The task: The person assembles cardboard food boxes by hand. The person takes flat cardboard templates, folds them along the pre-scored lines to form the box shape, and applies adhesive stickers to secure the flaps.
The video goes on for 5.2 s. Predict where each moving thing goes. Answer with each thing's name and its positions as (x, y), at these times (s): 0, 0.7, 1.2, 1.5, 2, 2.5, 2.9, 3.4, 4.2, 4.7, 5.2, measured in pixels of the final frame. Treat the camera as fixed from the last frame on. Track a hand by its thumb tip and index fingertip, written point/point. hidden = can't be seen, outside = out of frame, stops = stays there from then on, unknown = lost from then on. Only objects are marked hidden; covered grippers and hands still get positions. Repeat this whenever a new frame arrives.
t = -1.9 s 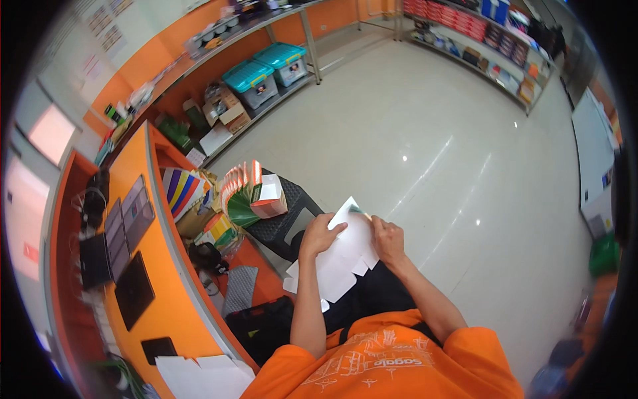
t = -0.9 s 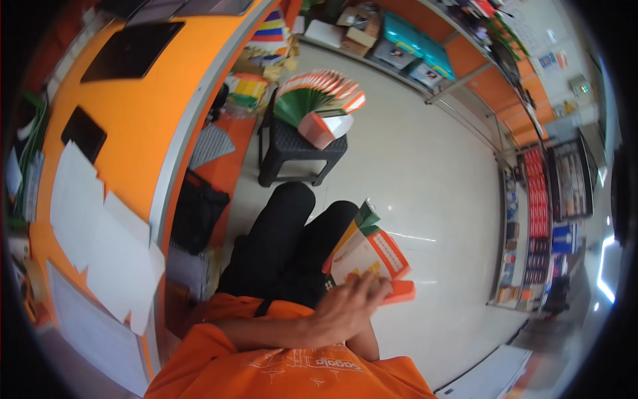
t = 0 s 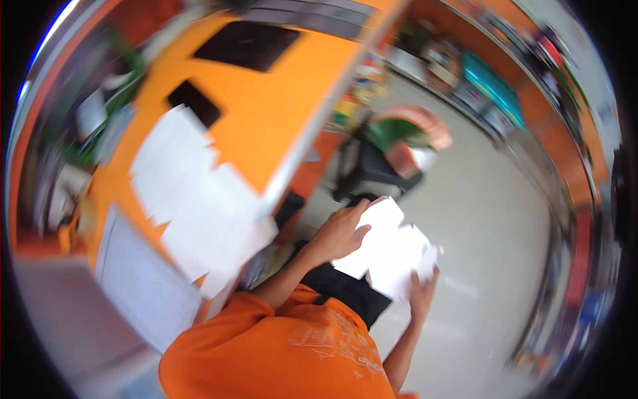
stack of white cardboard box templates: (389, 247) (349, 268) (362, 264) (370, 260) (386, 255) stops
white cardboard box template with orange and green print: (199, 199) (182, 202) (354, 247) (361, 251) (371, 259) (409, 218) (397, 219) (404, 218) (405, 243) stops
left hand: (368, 228)/(368, 205) (347, 226)/(338, 213) (320, 208)/(322, 206) (332, 229)/(328, 214) (329, 220)/(327, 208) (373, 248)/(388, 241) (367, 231)/(371, 235) (373, 258)/(365, 261) (379, 265)/(378, 260) (366, 268)/(379, 262) (373, 269)/(372, 264)
right hand: (415, 273)/(432, 263) (273, 208)/(287, 192) (424, 255)/(430, 249) (410, 267)/(417, 258) (415, 272)/(418, 268) (420, 266)/(422, 265) (408, 264)/(405, 261) (393, 261)/(400, 256) (396, 256)/(396, 253) (405, 267)/(404, 263) (398, 271)/(398, 269)

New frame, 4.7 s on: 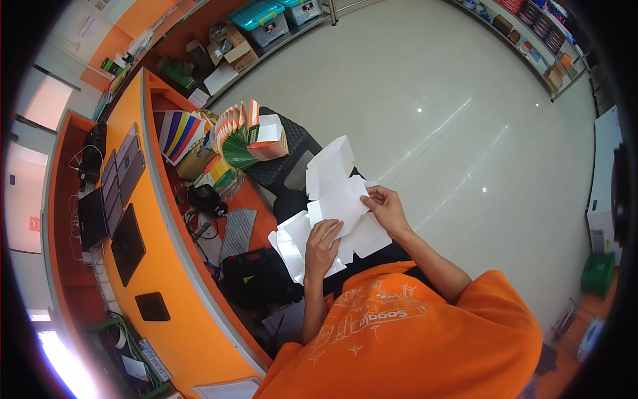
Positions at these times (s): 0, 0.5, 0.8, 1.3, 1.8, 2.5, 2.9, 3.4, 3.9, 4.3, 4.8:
white cardboard box template with orange and green print: (337, 198) (335, 195) (335, 195) (335, 191) (337, 195) (333, 192) (326, 194) (318, 195) (319, 189) (310, 192) (310, 191)
left hand: (341, 237)/(340, 223) (347, 229)/(344, 227) (350, 226)/(347, 225) (349, 222)/(347, 219) (349, 223)/(343, 212) (345, 229)/(346, 217) (342, 231)/(343, 220) (343, 232)/(344, 222) (338, 229)/(340, 217) (332, 228)/(335, 217) (327, 223)/(335, 218)
right hand: (361, 199)/(360, 196) (364, 206)/(365, 202) (360, 204)/(361, 200) (360, 205)/(358, 203) (356, 215)/(356, 208) (354, 218)/(356, 213) (350, 223)/(354, 218) (352, 227)/(352, 223) (347, 226)/(345, 220) (340, 227)/(339, 220) (339, 226)/(338, 219)

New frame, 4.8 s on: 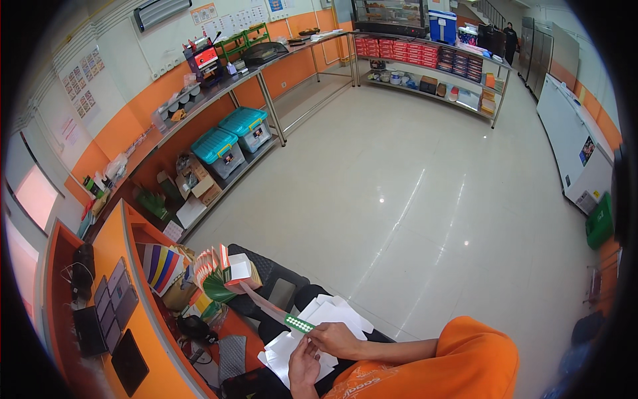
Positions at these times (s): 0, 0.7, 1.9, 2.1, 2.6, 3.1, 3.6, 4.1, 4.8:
white cardboard box template with orange and green print: (282, 317) (279, 314) (279, 316) (278, 316) (260, 335) (269, 333) (278, 333) (273, 339) (294, 350)
left hand: (303, 340)/(310, 334) (303, 331)/(307, 323) (310, 332)/(312, 323) (309, 332)/(312, 324) (303, 324)/(302, 324) (308, 329)/(307, 326) (315, 330)/(315, 326) (302, 329)/(293, 323) (260, 328)/(254, 318)
right hand: (314, 340)/(312, 335) (314, 335)/(311, 329) (309, 336)/(312, 331) (309, 337)/(310, 330) (312, 332)/(304, 324) (316, 335)/(311, 326) (319, 331)/(317, 323) (322, 330)/(326, 328) (309, 332)/(297, 306)

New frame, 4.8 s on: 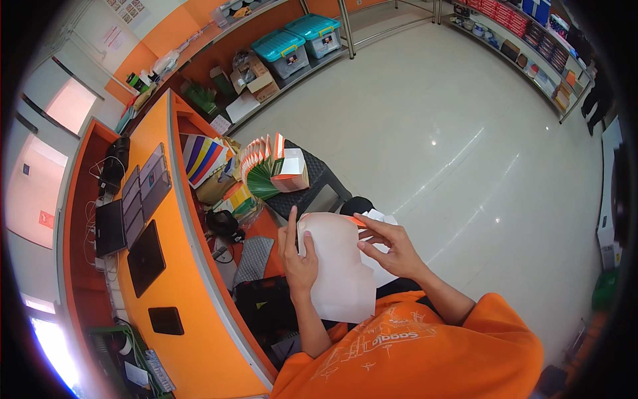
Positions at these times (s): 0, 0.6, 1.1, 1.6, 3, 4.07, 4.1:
white cardboard box template with orange and green print: (336, 264) (338, 264) (339, 269) (343, 263) (335, 254) (333, 249) (333, 249)
left hand: (305, 231)/(300, 218) (314, 238)/(295, 237) (331, 240)/(327, 226) (329, 237)/(324, 229) (334, 243)/(329, 235) (338, 248)/(335, 240) (338, 248)/(335, 240)
right hand: (360, 247)/(355, 213) (358, 247)/(351, 219) (356, 250)/(347, 227) (355, 241)/(349, 232) (355, 237)/(345, 237) (347, 247)/(341, 239) (347, 248)/(342, 240)

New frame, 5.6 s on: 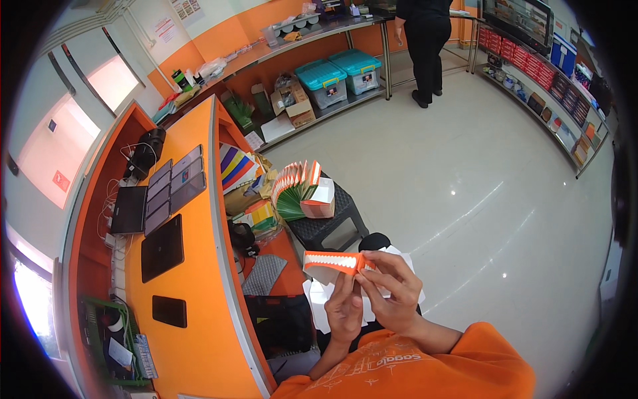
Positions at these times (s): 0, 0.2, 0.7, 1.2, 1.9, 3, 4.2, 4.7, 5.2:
white cardboard box template with orange and green print: (344, 267) (344, 265) (332, 265) (335, 263) (309, 263) (309, 274) (348, 266) hidden hidden
left hand: (356, 298)/(351, 265) (355, 303)/(348, 263) (347, 295)/(331, 264) (344, 290)/(336, 262) (287, 270)/(292, 263) (311, 285)/(306, 278) (345, 270)/(349, 261) (348, 276)/(356, 274) (370, 296)/(370, 292)
right hand: (361, 279)/(362, 270) (356, 275)/(359, 267) (342, 282)/(341, 267) (339, 284)/(339, 270) (311, 287)/(304, 275) (300, 297)/(290, 249) (385, 240)/(395, 256) (401, 250)/(416, 256) (401, 235)/(409, 248)

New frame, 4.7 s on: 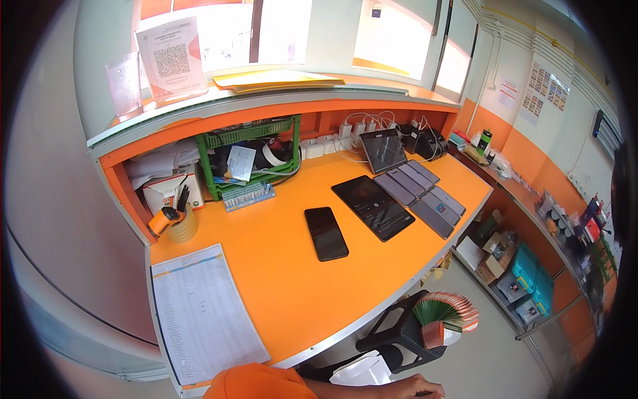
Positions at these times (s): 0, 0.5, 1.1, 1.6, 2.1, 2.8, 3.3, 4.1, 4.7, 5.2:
white cardboard box template with orange and green print: hidden hidden (405, 389) (409, 397) (408, 379) (395, 384) (371, 398) (391, 377) (397, 369) (403, 369)
left hand: outside outside (420, 358)/(416, 362) (392, 381)/(396, 378) (390, 369)/(391, 374) (388, 378)/(388, 369) (370, 383)/(381, 380) (380, 395)/(387, 386) (398, 383)/(403, 373) (394, 384)/(405, 370)
right hand: outside outside (459, 388)/(463, 384) outside outside outside/(399, 396) outside/(392, 398) (394, 394)/(405, 390) (408, 395)/(411, 393) (408, 397)/(412, 393)

